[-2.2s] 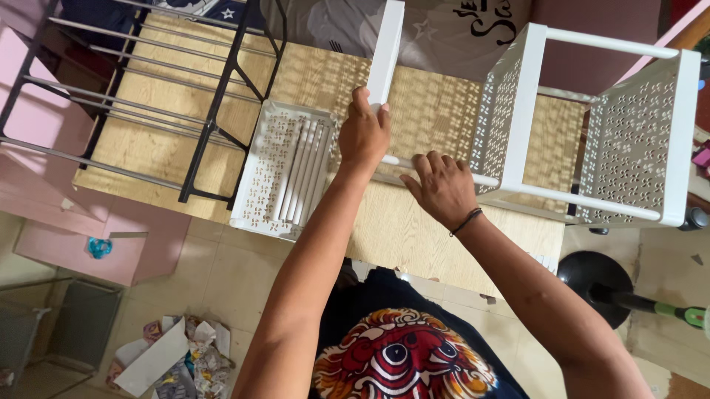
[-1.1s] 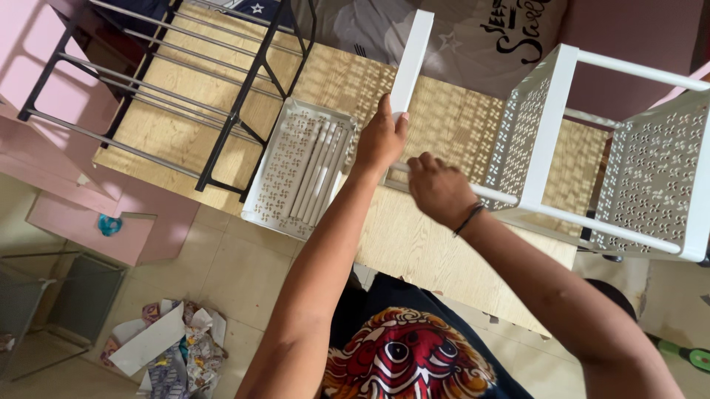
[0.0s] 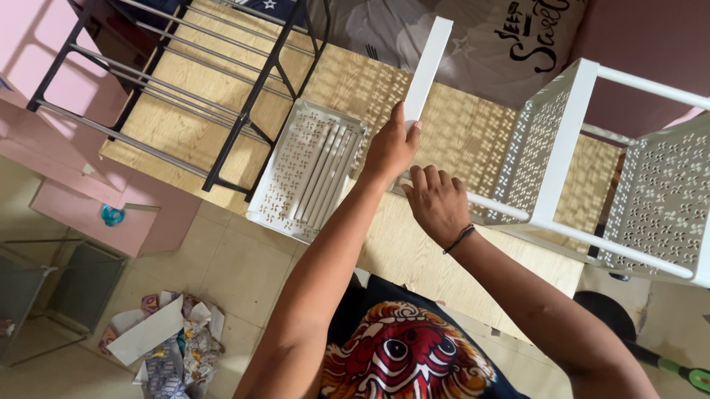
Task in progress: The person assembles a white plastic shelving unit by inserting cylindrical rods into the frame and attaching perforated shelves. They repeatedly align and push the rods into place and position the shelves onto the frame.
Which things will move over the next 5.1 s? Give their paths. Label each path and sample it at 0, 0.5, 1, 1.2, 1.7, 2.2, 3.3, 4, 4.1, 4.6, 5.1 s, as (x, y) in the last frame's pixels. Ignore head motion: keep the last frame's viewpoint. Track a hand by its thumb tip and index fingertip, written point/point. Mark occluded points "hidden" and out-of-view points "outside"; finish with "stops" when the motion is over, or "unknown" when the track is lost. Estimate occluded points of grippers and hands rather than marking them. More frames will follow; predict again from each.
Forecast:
right hand: (405, 187)/(418, 175) (409, 170)/(428, 193) (415, 188)/(419, 170) (407, 184)/(426, 185) (406, 167)/(424, 191) (405, 189)/(420, 177) (408, 191)/(421, 172) (413, 170)/(437, 195) (411, 170)/(432, 195) (420, 190)/(432, 179) (417, 175)/(439, 203)

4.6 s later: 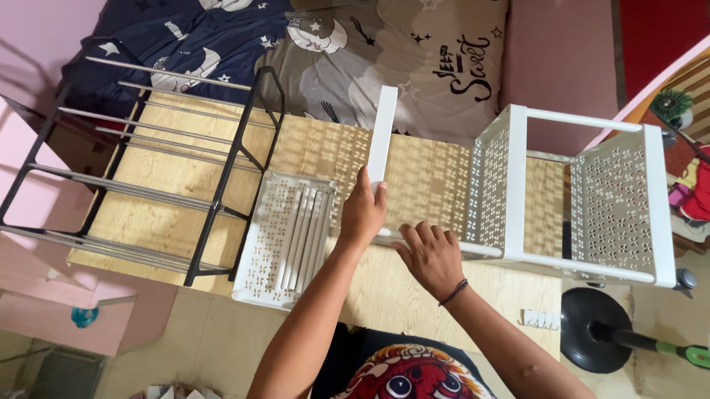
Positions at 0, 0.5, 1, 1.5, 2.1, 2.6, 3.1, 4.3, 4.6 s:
right hand: (396, 244)/(406, 232) (391, 228)/(417, 251) (397, 241)/(401, 228) (391, 235)/(414, 240) (393, 230)/(405, 231) (383, 233)/(401, 230) (385, 228)/(400, 235) (391, 232)/(407, 237) (391, 229)/(409, 240)

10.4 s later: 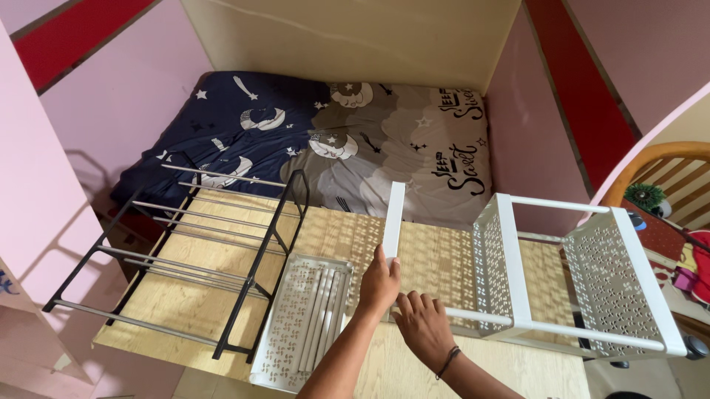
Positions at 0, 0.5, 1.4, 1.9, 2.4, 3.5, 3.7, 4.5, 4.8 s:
white cylindrical rod: (455, 313) (456, 309) (454, 312) (446, 312) (442, 312) (444, 317) (443, 319) (444, 319) (443, 325)
left hand: (396, 260)/(380, 244) (397, 261)/(378, 244) (395, 253)/(379, 243) (439, 319)/(440, 301) (449, 319)/(434, 318) (470, 323)/(454, 324) (471, 327)/(452, 332) (479, 327)/(464, 321) (480, 331)/(459, 341)
right hand: (397, 314)/(404, 303) (398, 297)/(402, 298) (402, 313)/(403, 303) (459, 326)/(464, 280) (510, 312)/(497, 280) stops

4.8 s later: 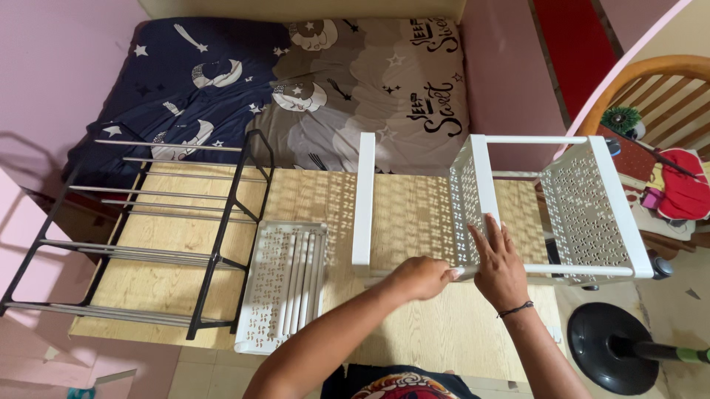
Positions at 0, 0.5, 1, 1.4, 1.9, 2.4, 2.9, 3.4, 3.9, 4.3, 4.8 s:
white plastic shelving unit: (480, 209) (482, 209) (481, 210) (481, 211) (481, 212) (478, 213) (485, 233) stops
white cylindrical rod: (423, 273) (420, 279) (417, 284) (418, 287) (416, 291) (407, 300) (392, 314) (390, 351) (365, 395) (340, 368) (312, 322)
left hand: (458, 274)/(439, 286) (455, 279)/(444, 270) (452, 275)/(438, 280) (446, 282)/(439, 272) (444, 280)/(434, 281) (435, 288)/(427, 276) (426, 302)/(418, 296) (405, 340)/(398, 332) (368, 390)/(363, 375) (345, 386)/(337, 373) (326, 326)/(316, 306)
right hand: (487, 258)/(472, 223) (485, 257)/(470, 223) (486, 257)/(470, 224) (483, 259)/(470, 225) (472, 265)/(470, 226) (463, 270)/(470, 224) (456, 293)/(444, 244) (412, 346)/(408, 318) (391, 360)/(386, 341) (373, 360)/(348, 348) (351, 328)/(321, 308)

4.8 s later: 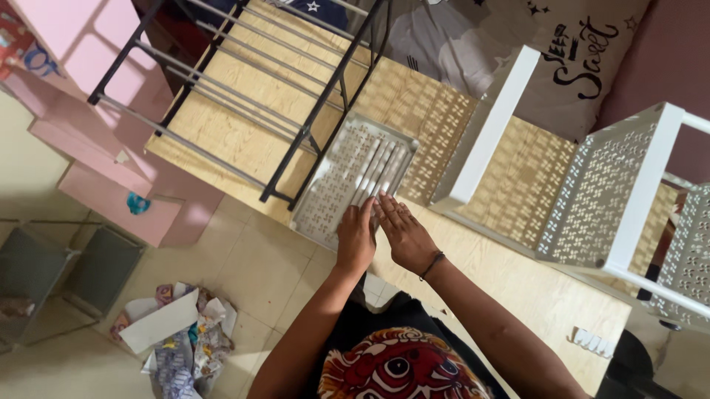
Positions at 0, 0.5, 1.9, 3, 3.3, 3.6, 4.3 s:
white plastic shelving unit: (610, 199) (610, 199) (617, 186) (636, 177) (652, 189) (658, 185) (675, 145)
white cylindrical rod: (379, 205) (381, 186) (408, 177) (408, 177) (408, 177) (408, 177) hidden
left hand: (372, 220)/(371, 198) (366, 225)/(371, 199) (444, 213)/(438, 206) (446, 209)/(440, 205) (449, 190)/(437, 192) (469, 148)/(452, 155) (497, 69)/(482, 90)
right hand: (395, 230)/(377, 201) (392, 232)/(377, 202) (460, 228)/(477, 205) (504, 247)/(516, 251) (507, 246)/(523, 254) (527, 226)/(551, 239) (527, 155)/(553, 137)

